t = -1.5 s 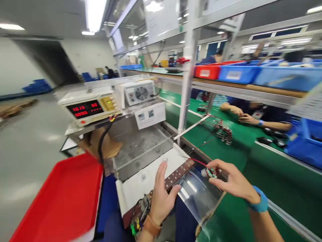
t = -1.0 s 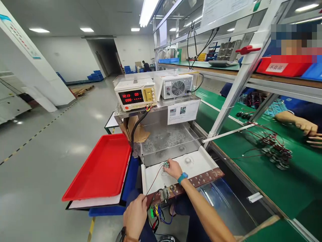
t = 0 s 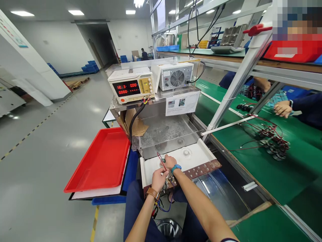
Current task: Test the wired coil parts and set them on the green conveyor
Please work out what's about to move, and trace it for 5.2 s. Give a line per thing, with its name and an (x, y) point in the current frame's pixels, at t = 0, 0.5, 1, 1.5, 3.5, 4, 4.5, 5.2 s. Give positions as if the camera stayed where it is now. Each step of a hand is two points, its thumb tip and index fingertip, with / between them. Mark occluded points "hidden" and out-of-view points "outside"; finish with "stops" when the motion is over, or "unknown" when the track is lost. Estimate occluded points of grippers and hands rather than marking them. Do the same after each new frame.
coil part with red-black wires: hidden hidden hidden hidden hidden outside (298, 216) (160, 161)
right hand: (162, 163)/(165, 159) (161, 163)/(165, 159) (162, 163)/(165, 159) (164, 159)/(167, 156) outside outside (275, 214)/(267, 194) (158, 161)/(164, 158)

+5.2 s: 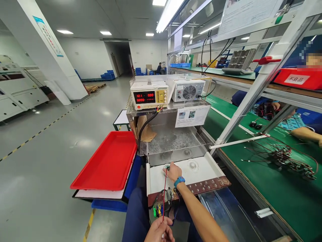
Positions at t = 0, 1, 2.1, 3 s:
left hand: (168, 216)/(171, 223) (174, 179)/(174, 180) (176, 181)/(176, 184) (176, 181)/(175, 184)

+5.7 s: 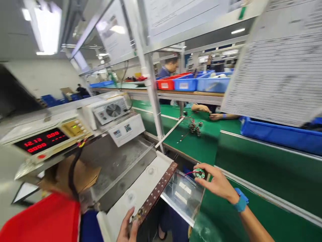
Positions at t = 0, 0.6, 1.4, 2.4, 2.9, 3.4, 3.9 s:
coil part with red-black wires: (200, 174) (133, 212) (123, 200) (125, 200) (130, 197) stops
left hand: (134, 217)/(133, 207) outside outside (127, 215)/(127, 218) (136, 208)/(136, 208) stops
right hand: (197, 177)/(195, 168) (134, 218)/(134, 211) (122, 204)/(129, 194) (127, 205)/(130, 195) (131, 202)/(132, 194) stops

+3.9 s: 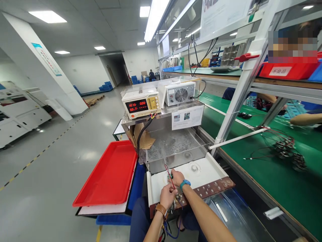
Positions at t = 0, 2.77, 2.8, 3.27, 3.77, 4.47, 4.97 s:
coil part with red-black wires: hidden hidden hidden (191, 214) (168, 175) stops
left hand: (177, 190)/(176, 190) (190, 193)/(187, 191) (190, 193)/(187, 191) (183, 195)/(185, 180) (154, 202)/(154, 211) (172, 211)/(173, 219) (172, 198)/(172, 200)

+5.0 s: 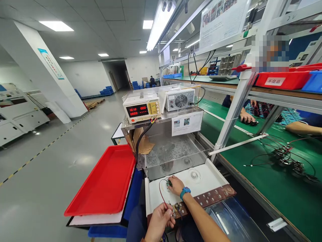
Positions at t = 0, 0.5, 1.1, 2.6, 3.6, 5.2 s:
left hand: (172, 209)/(172, 211) (174, 198)/(174, 198) stops

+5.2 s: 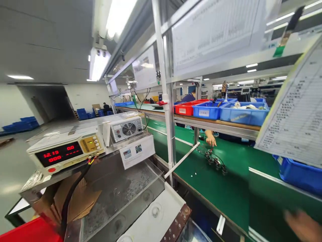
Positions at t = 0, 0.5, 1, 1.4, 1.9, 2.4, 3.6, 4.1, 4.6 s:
coil part with red-black wires: hidden hidden (271, 222) (144, 241) outside outside outside outside outside

